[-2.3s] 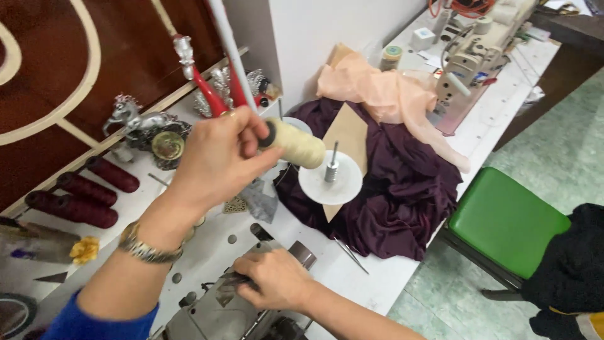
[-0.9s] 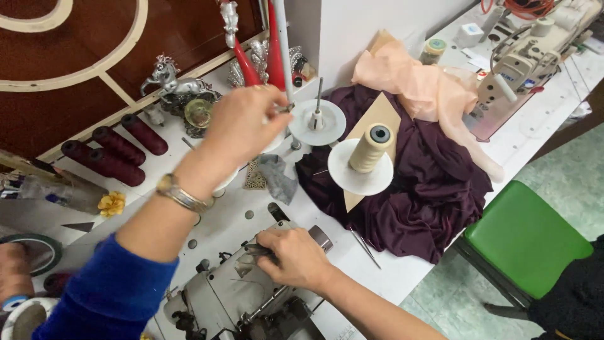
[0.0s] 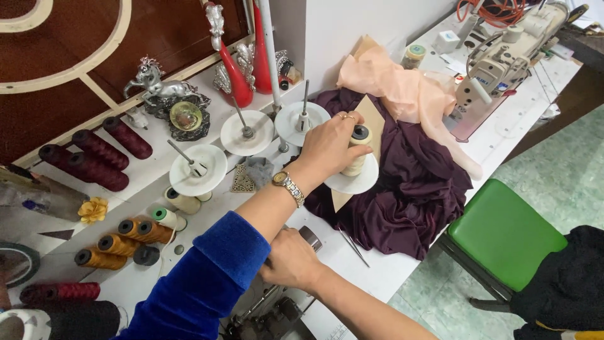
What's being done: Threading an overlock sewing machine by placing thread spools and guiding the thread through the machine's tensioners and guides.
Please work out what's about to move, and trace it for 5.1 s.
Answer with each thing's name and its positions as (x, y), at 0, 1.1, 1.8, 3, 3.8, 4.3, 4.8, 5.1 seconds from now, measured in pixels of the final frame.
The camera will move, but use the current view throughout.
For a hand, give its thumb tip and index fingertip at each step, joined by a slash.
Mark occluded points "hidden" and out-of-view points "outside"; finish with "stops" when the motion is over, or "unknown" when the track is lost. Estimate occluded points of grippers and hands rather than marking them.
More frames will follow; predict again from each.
large cream thread cone: (183, 200) (181, 201) (188, 205) (294, 67) (306, 68) (307, 89) (306, 107) (305, 105)
left hand: (370, 149)/(360, 125) (171, 208)/(175, 205) (185, 209)/(179, 211) (283, 64)/(273, 53) (305, 52)/(289, 45) (321, 66)/(298, 61) (315, 78)/(299, 78) (292, 69)/(289, 73)
right hand: (262, 259)/(276, 259) (254, 255)/(261, 253) (255, 256)/(259, 251) (257, 265)/(264, 257) stops

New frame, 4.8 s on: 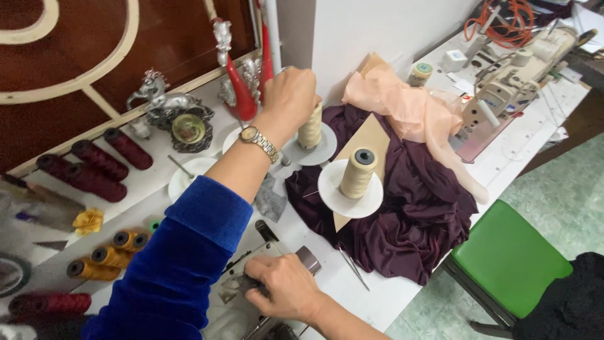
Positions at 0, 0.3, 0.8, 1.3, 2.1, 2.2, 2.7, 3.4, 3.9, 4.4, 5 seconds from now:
slim ivory thread spool with green core: hidden hidden hidden hidden hidden hidden (212, 228) (225, 113) (243, 131) stops
left hand: (320, 98)/(305, 97) (298, 90)/(295, 93) (311, 112)/(302, 99) (210, 238)/(196, 238) (189, 215)/(190, 216) (190, 215)/(189, 216) (204, 237)/(198, 235) (214, 113)/(203, 111) (239, 117)/(232, 111) (138, 169)/(139, 174) (163, 234)/(146, 219)

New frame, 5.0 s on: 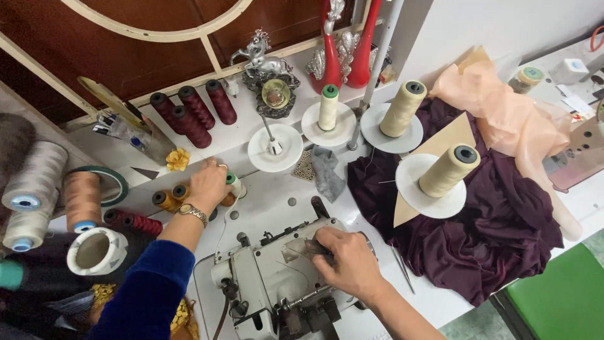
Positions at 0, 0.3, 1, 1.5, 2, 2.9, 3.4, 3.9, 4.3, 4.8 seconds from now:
slim ivory thread spool with green core: (235, 185) (235, 185) (236, 118) (265, 124) (268, 139) (217, 142) (255, 107) (268, 133) stops
black thread snips: (316, 248) (316, 248) (318, 250) (348, 228) (306, 195) (401, 139) (398, 166) (372, 163) (369, 159) (364, 165)
left hand: (234, 188)/(222, 170) (232, 186)/(222, 173) (207, 116)/(198, 113) (221, 113)/(217, 118) (227, 118)/(230, 128) (201, 132)/(194, 126) (261, 100)/(242, 97) (274, 127)/(252, 127) (297, 132)/(301, 114) (322, 169)/(330, 166)
right hand: (320, 255)/(327, 253) (320, 256)/(327, 254) (320, 258)/(326, 253) (324, 217)/(329, 228) (273, 164)/(273, 163) (369, 143)/(358, 151) (361, 175)/(351, 186) (340, 166)/(331, 177) (334, 165)/(331, 175) (332, 166)/(334, 179)

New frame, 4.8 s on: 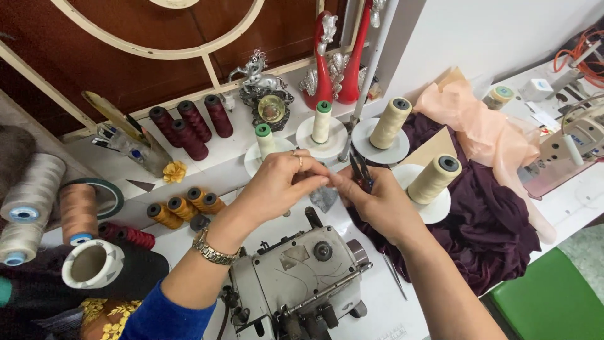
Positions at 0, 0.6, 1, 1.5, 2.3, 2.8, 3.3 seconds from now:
black thread snips: (361, 173) (376, 173) (376, 172) (385, 170) (371, 174) (413, 212) (389, 284)
left hand: (324, 177)/(331, 175) (315, 172)/(319, 175) (311, 173)/(315, 176) (306, 163)/(300, 132) (322, 171)/(328, 171) (314, 177)/(316, 179) (315, 191)/(319, 192)
right hand: (332, 174)/(334, 186) (337, 188)/(341, 175) (331, 180)/(336, 177) (338, 164)/(336, 158) (327, 170)/(326, 151) (406, 223)/(389, 209) (388, 295)/(395, 275)

